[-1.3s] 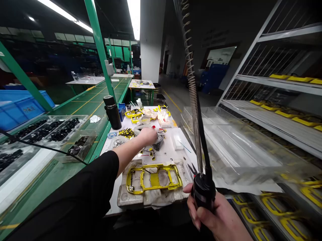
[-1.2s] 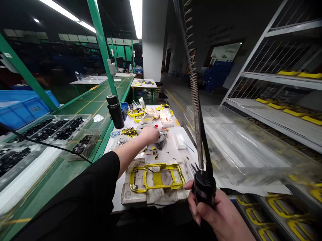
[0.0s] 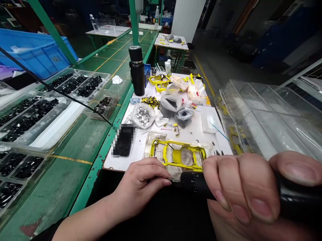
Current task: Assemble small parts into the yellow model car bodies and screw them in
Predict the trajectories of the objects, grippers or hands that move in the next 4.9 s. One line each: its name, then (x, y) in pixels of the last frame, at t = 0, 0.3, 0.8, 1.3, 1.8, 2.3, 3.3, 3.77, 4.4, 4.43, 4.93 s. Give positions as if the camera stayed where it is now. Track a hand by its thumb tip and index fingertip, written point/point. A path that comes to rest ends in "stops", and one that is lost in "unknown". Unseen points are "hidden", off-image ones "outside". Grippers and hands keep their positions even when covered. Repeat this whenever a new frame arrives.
black electric screwdriver: hidden hidden (190, 121) (177, 118) (172, 119) (162, 123) (165, 125) (167, 123) (170, 124) stops
yellow model car body: (178, 156) (178, 156) (168, 157) (169, 159) (172, 157) (175, 156) (178, 157) stops
left hand: (170, 181)/(174, 181) (164, 179)/(169, 178) (150, 167)/(152, 160) stops

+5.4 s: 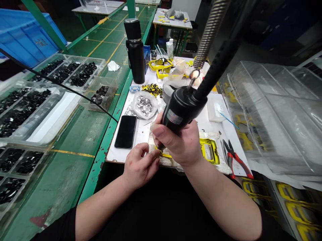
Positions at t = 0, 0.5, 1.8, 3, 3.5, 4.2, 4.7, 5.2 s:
black electric screwdriver: (178, 115) (181, 113) outside stops
yellow model car body: (185, 150) (187, 149) (245, 139) (208, 179) (209, 171) (202, 178) (199, 182) (196, 180)
right hand: (148, 130)/(157, 131) (158, 122)/(158, 114) (239, 147)/(238, 115) unknown

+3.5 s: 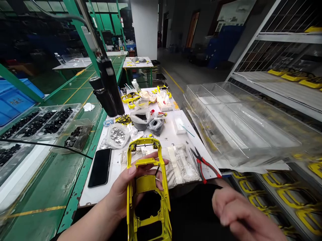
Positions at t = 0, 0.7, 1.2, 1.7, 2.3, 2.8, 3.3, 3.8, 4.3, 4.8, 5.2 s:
yellow model car body: (147, 187) (150, 196) (154, 199) (156, 199) (158, 199) (162, 200) (162, 206) (167, 209) (166, 210) (170, 214) (168, 216)
red-handled pliers: (202, 163) (202, 163) (202, 163) (202, 163) (207, 169) (210, 189) (184, 189) (184, 190) (186, 190) (188, 188) (186, 187)
left hand: (139, 167)/(158, 156) (143, 175)/(160, 159) (139, 172)/(160, 158) (142, 171)/(162, 162) (147, 175)/(162, 165) (150, 187)/(162, 166) (159, 195)/(157, 165) (171, 200)/(163, 167) (172, 200)/(163, 167) (183, 205)/(169, 171) (177, 204)/(165, 174)
right hand: (224, 212)/(221, 220) (178, 220)/(166, 209) (181, 205)/(168, 205) (201, 178)/(205, 161) (209, 182)/(212, 168) (206, 196)/(202, 180) (184, 198)/(177, 182) (183, 201)/(176, 182) (184, 201)/(177, 184) (188, 198)/(186, 197) (188, 197)/(185, 191)

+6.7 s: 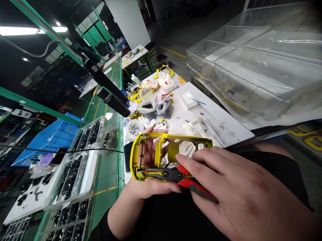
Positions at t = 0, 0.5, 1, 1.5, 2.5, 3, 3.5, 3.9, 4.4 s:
yellow model car body: (170, 157) (152, 153) (171, 147) (180, 150) (182, 151) (178, 149) (191, 159) (193, 157) (197, 150)
red-handled pliers: (181, 178) (233, 123) (220, 122) (204, 118) stops
left hand: (180, 197)/(152, 131) (159, 153)/(154, 126) (176, 148)/(181, 141) (179, 149)/(184, 142) (189, 159)/(181, 136) (193, 165)/(184, 135) (202, 171)/(201, 143) (200, 165)/(203, 143) (218, 174)/(201, 128)
right hand: (197, 180)/(178, 160) (232, 132)/(238, 116) (219, 129)/(224, 121) (183, 146)/(175, 135) (185, 148)/(176, 135) (200, 148)/(190, 143) (200, 153)/(206, 158) (202, 148)/(207, 159) (207, 147)/(204, 152)

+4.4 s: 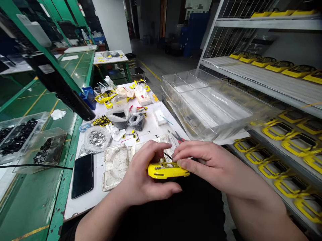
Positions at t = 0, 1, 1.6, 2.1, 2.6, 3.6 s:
yellow model car body: (168, 169) (165, 172) (160, 172) (153, 170) (148, 173) (149, 169)
left hand: (182, 191)/(172, 148) (185, 210)/(169, 142) (181, 188)/(171, 144) (156, 199)/(153, 144) (153, 206)/(148, 155) (158, 187)/(153, 155)
right hand: (176, 166)/(173, 170) (154, 171)/(158, 178) (151, 168)/(160, 180) (167, 158)/(160, 155) (164, 188)/(153, 165) (165, 176)/(155, 159)

